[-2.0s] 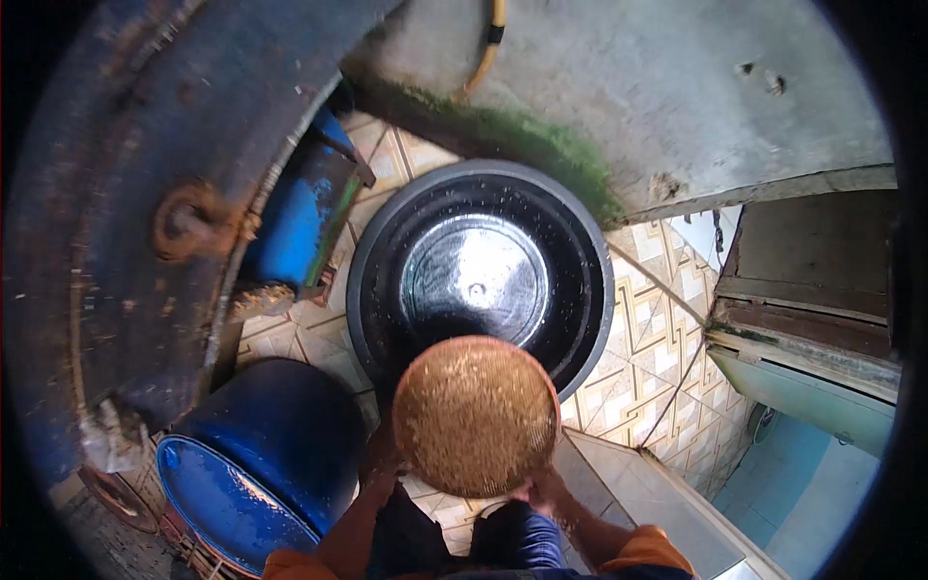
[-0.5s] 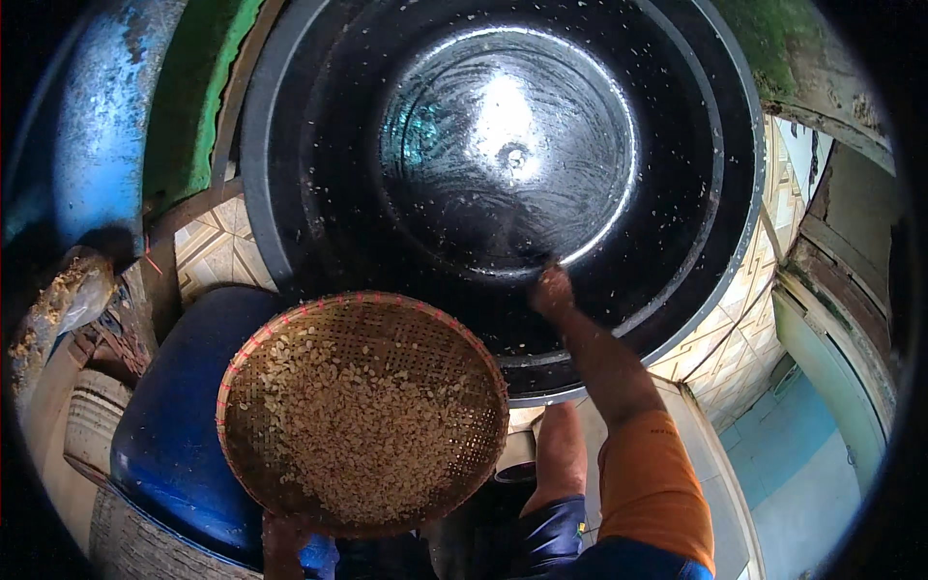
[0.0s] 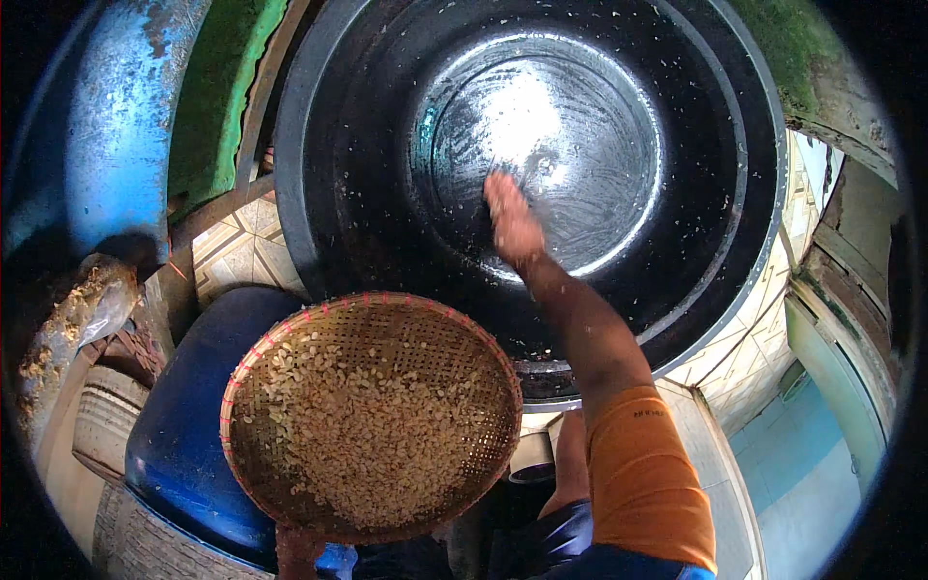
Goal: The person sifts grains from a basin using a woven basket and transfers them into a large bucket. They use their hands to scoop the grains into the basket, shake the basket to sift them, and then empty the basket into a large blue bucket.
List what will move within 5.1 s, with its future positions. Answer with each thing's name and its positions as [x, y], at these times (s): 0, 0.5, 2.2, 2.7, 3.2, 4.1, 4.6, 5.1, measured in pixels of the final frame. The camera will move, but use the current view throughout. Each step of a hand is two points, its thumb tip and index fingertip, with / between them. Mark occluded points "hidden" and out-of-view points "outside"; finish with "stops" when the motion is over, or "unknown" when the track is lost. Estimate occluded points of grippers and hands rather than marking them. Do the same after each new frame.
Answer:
round woven bamboo sieve basket: [371, 416] [361, 411] [349, 410] [343, 414] [342, 409] [347, 409] [350, 411] [403, 417]
left hand: [323, 518]/[317, 499] [309, 521]/[302, 499] [296, 529]/[284, 495] [310, 534]/[288, 500] [303, 536]/[287, 497] [306, 530]/[302, 500] [312, 530]/[302, 497] [344, 530]/[331, 493]
right hand: [505, 218]/[497, 181] [553, 198]/[554, 163] [507, 292]/[505, 273] [505, 298]/[496, 278] [542, 324]/[523, 312] [548, 344]/[546, 339] [586, 350]/[586, 349] [584, 536]/[571, 516]

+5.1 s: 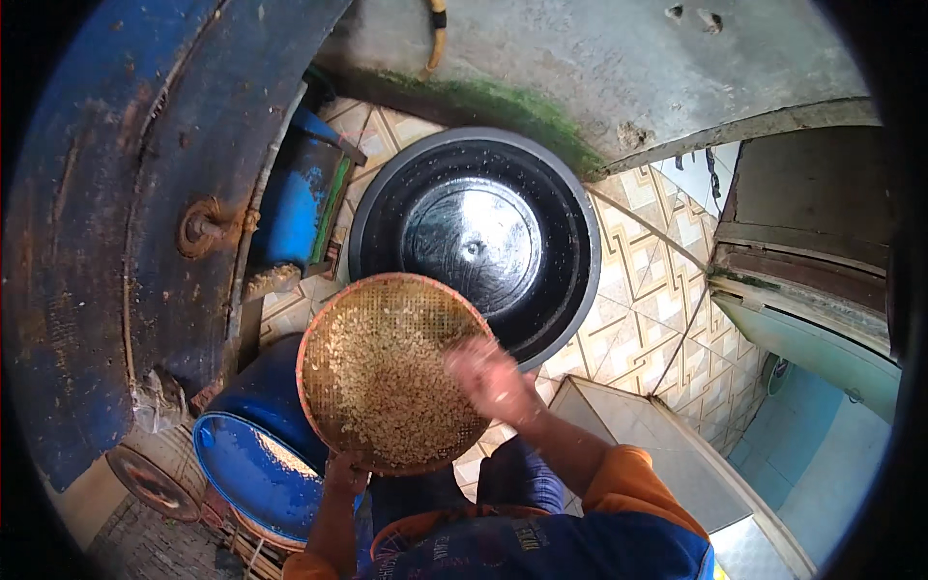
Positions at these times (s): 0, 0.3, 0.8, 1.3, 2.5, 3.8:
round woven bamboo sieve basket: [396, 374] [376, 383] [360, 410] [373, 386] [345, 463] [298, 533]
left hand: [358, 455]/[352, 429] [333, 463]/[331, 446] [314, 487]/[311, 475] [335, 465]/[329, 441] [336, 545]/[333, 518] [322, 564]/[318, 549]
right hand: [464, 367]/[456, 357] [520, 324]/[524, 321] [506, 358]/[505, 352] [489, 340]/[488, 343] [608, 410]/[607, 412] [373, 548]/[325, 540]

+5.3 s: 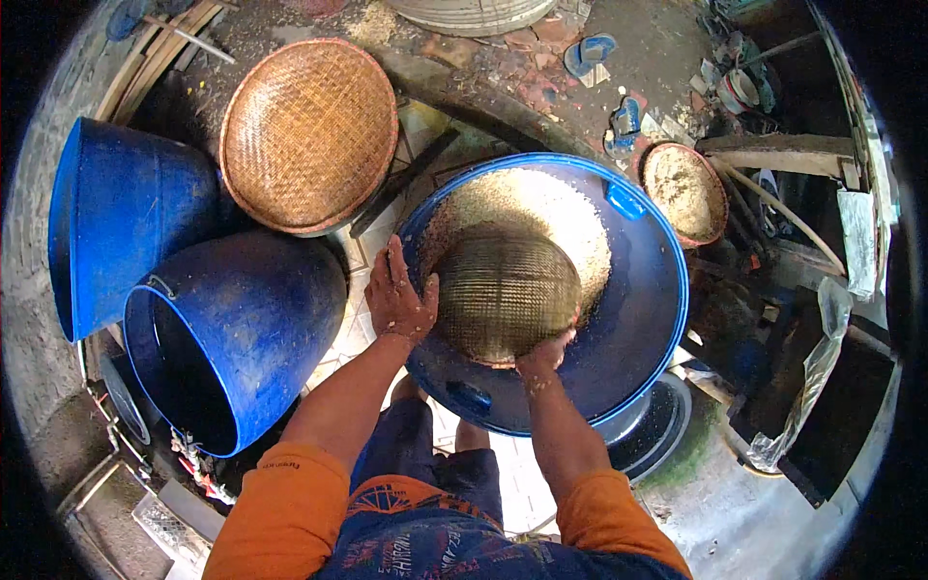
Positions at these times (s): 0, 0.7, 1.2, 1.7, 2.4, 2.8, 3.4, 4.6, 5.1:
round woven bamboo sieve basket: [505, 294] [578, 309] [592, 340] [527, 365] [590, 428] [648, 382] [618, 394] [515, 382] [622, 505]
left hand: [435, 280]/[396, 238] [432, 266]/[398, 227] [450, 307]/[433, 264] [406, 401]/[414, 344] [485, 472]/[477, 421] [440, 438]/[428, 388] [439, 472]/[431, 417] [399, 450]/[392, 398] [439, 524]/[460, 474]
right hand: [576, 326]/[541, 330] [677, 391]/[653, 358] [655, 404]/[630, 396] [594, 470]/[605, 462] [620, 452]/[615, 422] [647, 414]/[645, 383] [617, 434]/[617, 414] [644, 481]/[666, 459] [776, 469]/[790, 461]

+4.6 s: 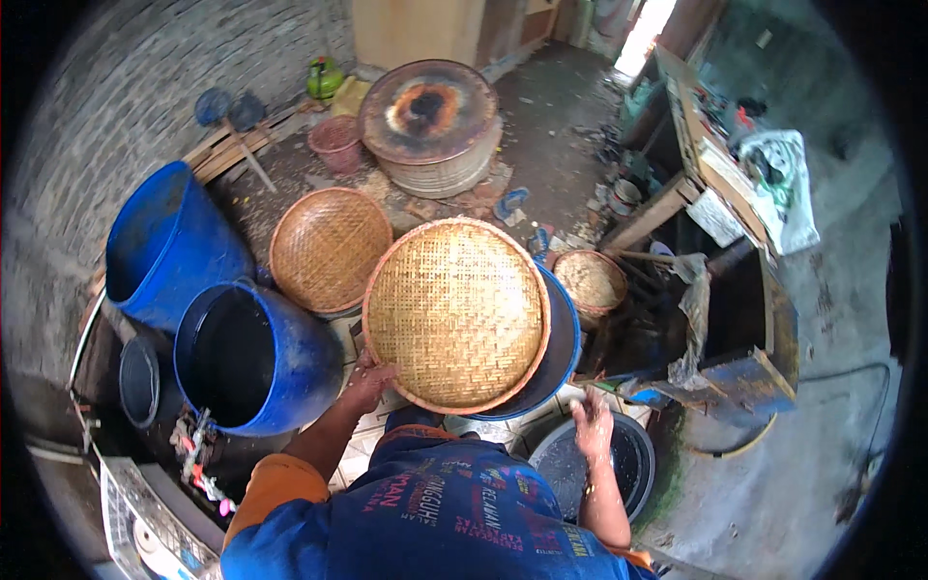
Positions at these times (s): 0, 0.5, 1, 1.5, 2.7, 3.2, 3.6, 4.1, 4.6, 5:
round woven bamboo sieve basket: [455, 316] [505, 321] [505, 314] [495, 315] [485, 320] [506, 334] [504, 337] [368, 291] [318, 245] [340, 265]
left hand: [395, 368]/[392, 344] [422, 364]/[432, 332] [429, 366]/[430, 330] [421, 369]/[424, 333] [429, 381]/[420, 345] [448, 388]/[437, 340] [443, 383]/[435, 346] [343, 331]/[332, 326] [291, 262]/[291, 270] [355, 292]/[342, 292]
right hand: [572, 404]/[585, 390] [618, 302]/[624, 293] [581, 280]/[586, 276] [570, 272]/[576, 278] [542, 240]/[539, 242] [560, 261]/[555, 260] [553, 264]/[550, 266] [550, 353]/[549, 348] [555, 395]/[550, 395] [535, 391]/[540, 383]

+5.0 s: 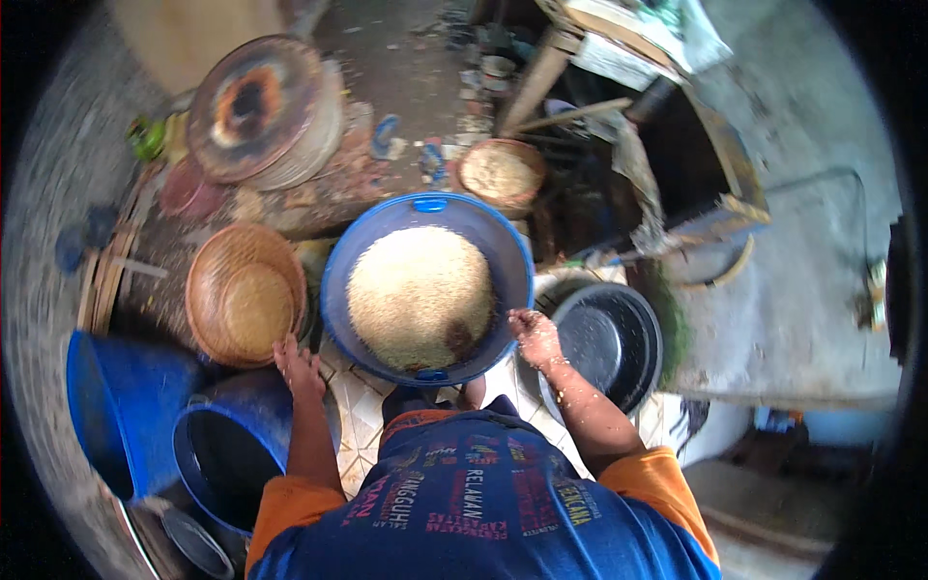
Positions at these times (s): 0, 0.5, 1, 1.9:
left hand: [289, 337]/[280, 341] [400, 307]/[396, 296] [561, 321]/[556, 308] [556, 367]/[549, 355]
right hand: [514, 327]/[514, 316] [577, 451]/[566, 453] [594, 562]/[578, 546] outside

